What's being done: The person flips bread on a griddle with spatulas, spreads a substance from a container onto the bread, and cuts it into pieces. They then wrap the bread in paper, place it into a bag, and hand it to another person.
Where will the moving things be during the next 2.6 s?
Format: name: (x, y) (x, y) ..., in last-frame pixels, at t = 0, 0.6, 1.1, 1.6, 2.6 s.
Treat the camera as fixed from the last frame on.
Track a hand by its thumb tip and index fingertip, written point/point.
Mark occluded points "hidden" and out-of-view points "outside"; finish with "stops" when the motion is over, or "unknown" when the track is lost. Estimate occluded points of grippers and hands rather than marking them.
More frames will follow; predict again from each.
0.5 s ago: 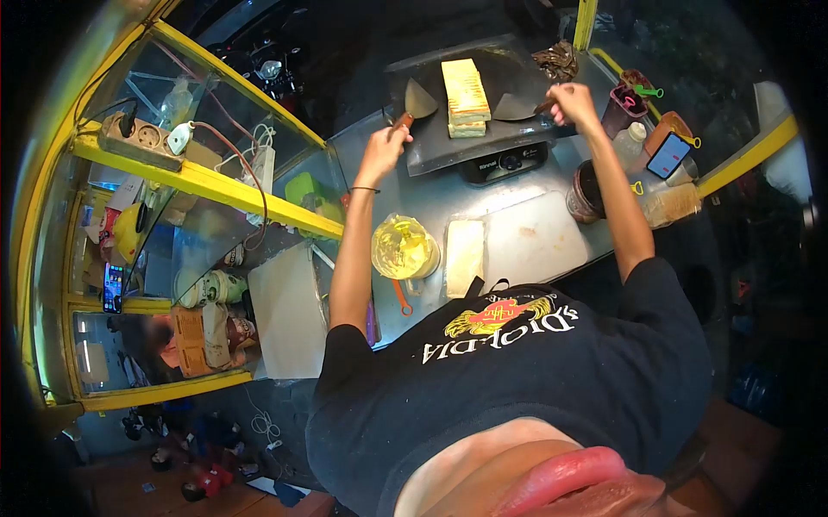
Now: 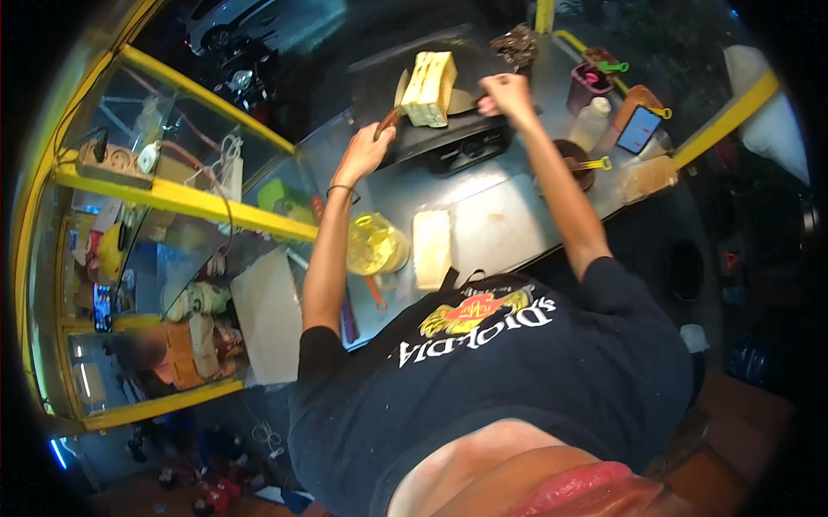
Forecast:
metal spatula with wooden handle: (393, 112) (420, 138) stops
left hand: (391, 124)/(388, 137) (420, 150)/(436, 162) (460, 251)/(433, 230) (455, 251)/(432, 229) (454, 242)/(415, 229)
right hand: (482, 75)/(482, 82) (526, 106)/(525, 106) (652, 147)/(652, 134) (643, 157)/(643, 140) (652, 162)/(653, 146)

